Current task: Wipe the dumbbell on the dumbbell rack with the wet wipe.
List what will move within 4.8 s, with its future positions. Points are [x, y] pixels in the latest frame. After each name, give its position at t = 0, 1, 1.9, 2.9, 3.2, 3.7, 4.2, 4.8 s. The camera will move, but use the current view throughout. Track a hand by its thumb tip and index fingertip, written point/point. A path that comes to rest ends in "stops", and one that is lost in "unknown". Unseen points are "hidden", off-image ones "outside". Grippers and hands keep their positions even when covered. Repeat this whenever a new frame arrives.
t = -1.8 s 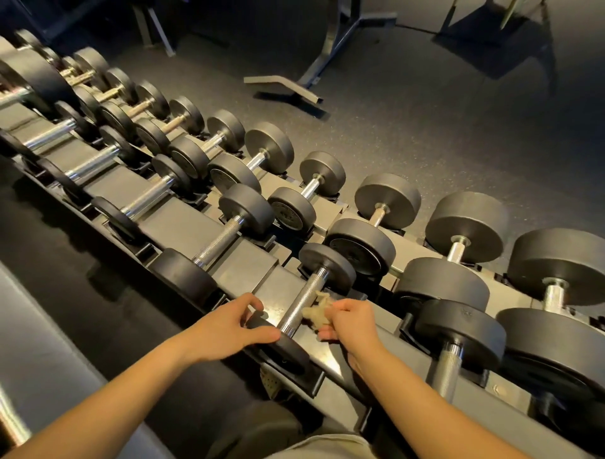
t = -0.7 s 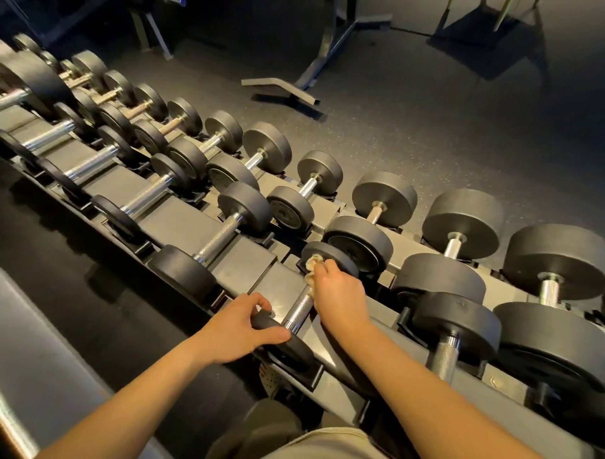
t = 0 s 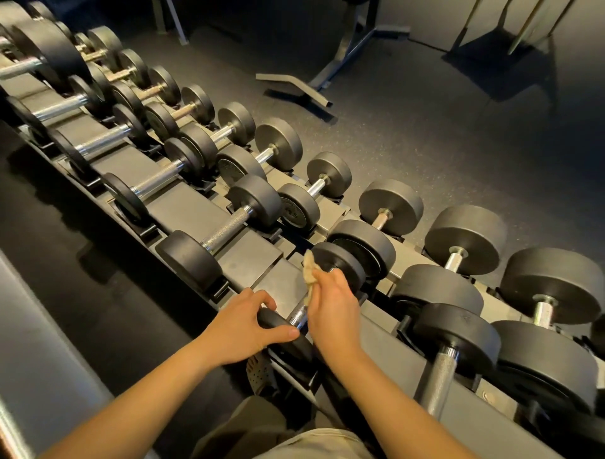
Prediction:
crumpled beige wet wipe: [308, 270] [303, 267] [309, 300] [334, 290] [297, 318] [307, 314] [316, 313] [305, 312]
left hand: [300, 332]/[280, 309] [304, 333]/[282, 312] [304, 334]/[280, 312] [318, 343]/[265, 291] [302, 329]/[275, 312] [297, 328]/[273, 307] [317, 352]/[271, 296] [320, 360]/[274, 299]
right hand: [312, 284]/[309, 278] [304, 298]/[306, 287] [314, 302]/[315, 305] [330, 295]/[325, 288] [293, 320]/[301, 335] [308, 315]/[304, 310] [315, 303]/[317, 325] [294, 318]/[288, 322]

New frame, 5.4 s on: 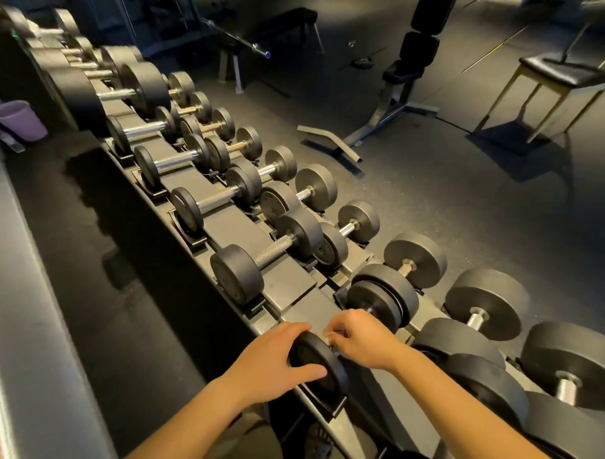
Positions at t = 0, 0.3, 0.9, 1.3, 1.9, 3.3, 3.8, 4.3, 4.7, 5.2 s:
crumpled beige wet wipe: [327, 336] [350, 308] [304, 273] [283, 233] [248, 254] hidden [282, 243] [293, 249] [289, 254] [272, 236]
left hand: [327, 366]/[314, 319] [316, 355]/[312, 320] [256, 243]/[252, 234] [253, 274]/[235, 238] stops
right hand: [330, 334]/[326, 340] [351, 319]/[353, 314] [307, 269]/[304, 276] [291, 231]/[285, 233] [251, 256]/[247, 262] [256, 256]/[245, 259] [281, 250]/[279, 250] [288, 252]/[286, 248] [286, 257]/[284, 252] [277, 237]/[277, 236]

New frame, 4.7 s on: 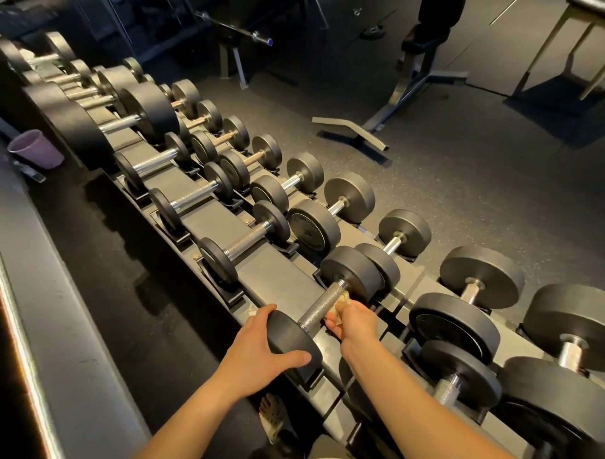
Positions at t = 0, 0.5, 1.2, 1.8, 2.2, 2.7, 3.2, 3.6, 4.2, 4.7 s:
crumpled beige wet wipe: [341, 305] [322, 291] [296, 315] [308, 263] [322, 288] [317, 295] [317, 295] [297, 316] [263, 257] [240, 234]
left hand: [311, 354]/[276, 297] [311, 354]/[276, 297] [307, 343]/[276, 296] [312, 266]/[303, 276] [327, 285]/[331, 286] [318, 295]/[319, 293] [318, 294]/[318, 298] [292, 318]/[289, 321] [263, 261]/[265, 263] [214, 250]/[215, 233]
right hand: [339, 309]/[335, 303] [328, 293]/[327, 290] [298, 309]/[294, 317] [368, 260]/[367, 253] [349, 250]/[353, 248] [350, 250]/[351, 252] [351, 249]/[351, 250] [347, 248]/[353, 248] [256, 254]/[261, 253] [244, 236]/[243, 234]

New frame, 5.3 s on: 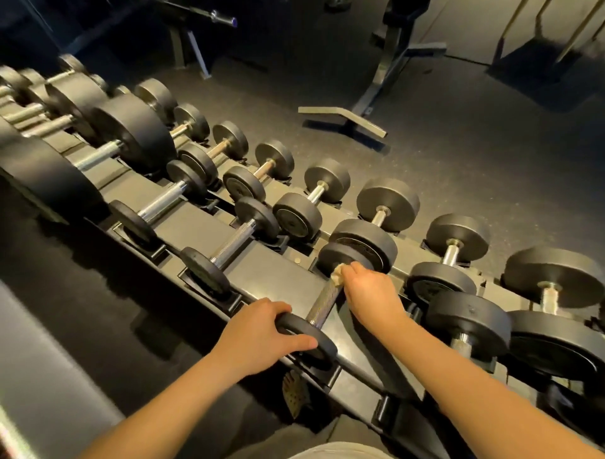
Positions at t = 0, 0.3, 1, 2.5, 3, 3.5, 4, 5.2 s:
crumpled beige wet wipe: [337, 274] [330, 289] [347, 283] [302, 314] [340, 290] [327, 325] [342, 294] [341, 286]
left hand: [319, 337]/[295, 310] [321, 337]/[293, 298] [320, 337]/[295, 299] [326, 341]/[302, 300] [327, 343]/[297, 300] [315, 332]/[289, 295] stops
right hand: [350, 300]/[347, 286] [329, 305]/[320, 293] [353, 290]/[347, 283] [306, 312]/[314, 324] [341, 289]/[343, 298] [330, 336]/[324, 333] [346, 295]/[340, 293] [344, 289]/[344, 282]

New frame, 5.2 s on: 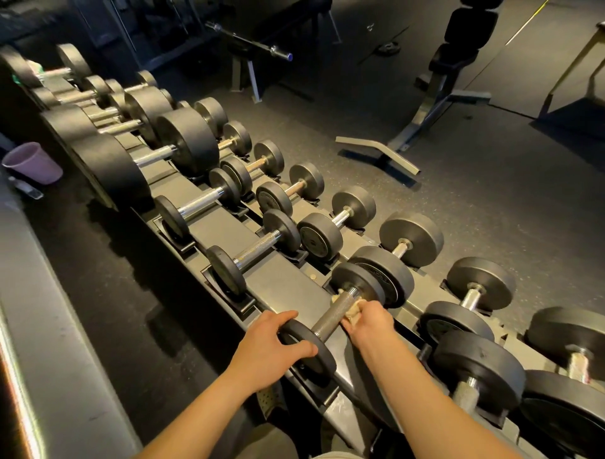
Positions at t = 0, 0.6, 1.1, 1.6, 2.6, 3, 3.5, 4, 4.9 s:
crumpled beige wet wipe: [351, 308] [344, 335] [339, 329] [352, 305] [338, 302] [333, 301] [345, 313] [348, 317] [327, 300]
right hand: [354, 310]/[355, 304] [346, 331]/[341, 326] [337, 339]/[327, 335] [345, 301]/[350, 299] [326, 329]/[309, 325] [333, 317]/[332, 312] [350, 322]/[344, 318] [346, 309]/[348, 308] [342, 313]/[329, 306]

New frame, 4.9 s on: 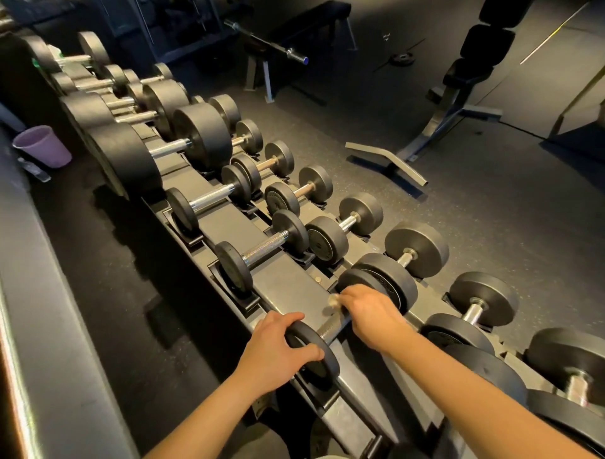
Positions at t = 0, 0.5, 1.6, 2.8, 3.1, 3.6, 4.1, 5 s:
crumpled beige wet wipe: [333, 304] [340, 318] [334, 312] [241, 247] [264, 229] [273, 230] [282, 238] [250, 255]
left hand: [323, 346]/[304, 308] [325, 349]/[306, 308] [327, 348]/[309, 307] [232, 254]/[222, 247] [231, 252]/[223, 240] [233, 249]/[229, 238] [231, 241]/[228, 238] [235, 254]/[227, 243]
right hand: [347, 318]/[333, 310] [334, 349]/[312, 346] [336, 329]/[334, 313] [243, 252]/[250, 259] [268, 232]/[267, 234] [271, 235]/[269, 237] [285, 247]/[279, 246] [250, 252]/[251, 259]

